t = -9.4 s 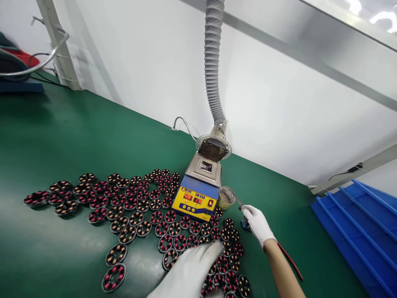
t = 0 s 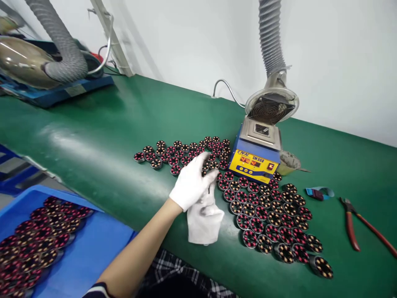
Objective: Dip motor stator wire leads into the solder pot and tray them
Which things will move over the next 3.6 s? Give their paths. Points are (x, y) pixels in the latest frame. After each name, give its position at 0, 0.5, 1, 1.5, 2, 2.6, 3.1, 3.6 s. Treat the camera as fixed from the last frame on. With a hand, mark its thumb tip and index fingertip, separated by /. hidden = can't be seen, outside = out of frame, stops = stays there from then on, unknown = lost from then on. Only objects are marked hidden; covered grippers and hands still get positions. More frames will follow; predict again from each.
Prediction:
left hand: (215, 170)/(211, 155) (203, 250)/(208, 233) (227, 220)/(232, 221) (255, 222)/(257, 229) (271, 251)/(265, 262) (265, 244)/(264, 252) (267, 247)/(258, 255) (270, 255)/(264, 265)

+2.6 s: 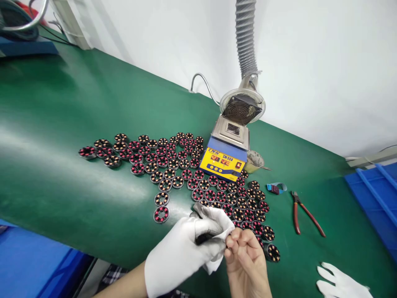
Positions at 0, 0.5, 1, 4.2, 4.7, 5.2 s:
round motor stator with red windings: (161, 214) (161, 214) (161, 214) (161, 214) (161, 216) (280, 165)
left hand: (223, 245)/(221, 254) (224, 249)/(215, 258) (227, 256)/(220, 268) (161, 239)/(171, 223) (157, 211)/(160, 213) (271, 165)/(290, 155)
right hand: (240, 248)/(244, 243) (232, 247)/(242, 240) (232, 254)/(242, 263) unknown

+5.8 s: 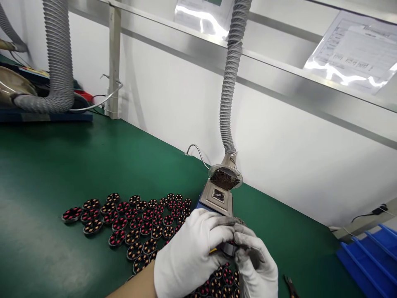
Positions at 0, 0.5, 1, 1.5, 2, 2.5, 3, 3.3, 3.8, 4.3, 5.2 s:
round motor stator with red windings: (231, 243) (234, 263) (234, 252) (225, 242) (225, 235) (222, 233) (219, 233) (221, 234) (223, 237) (222, 239) (220, 243)
left hand: (232, 248)/(240, 236) (234, 277)/(240, 267) (226, 243)/(230, 257) (225, 247)/(225, 242) (228, 244)/(235, 229) (201, 217)/(212, 217) (206, 213)/(210, 216) (223, 229)/(225, 237) (231, 257)/(239, 234) (233, 244)/(227, 235) (215, 218)/(212, 222)
right hand: (238, 249)/(237, 241) (257, 262)/(246, 238) (249, 249)/(249, 254) (240, 242)/(233, 220) (232, 235)/(226, 227) (228, 240)/(222, 224) (228, 237)/(220, 221) (221, 236)/(221, 221) (235, 234)/(222, 223) (228, 239)/(225, 228) (236, 236)/(220, 227)

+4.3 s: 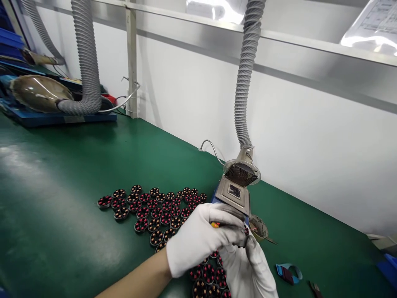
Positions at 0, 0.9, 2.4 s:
round motor stator with red windings: (242, 234) (240, 239) (249, 240)
left hand: (256, 241)/(249, 231) (235, 212)/(232, 216) (233, 201)/(232, 199)
right hand: (248, 235)/(244, 224) (257, 233)/(240, 222) (238, 238)/(257, 240)

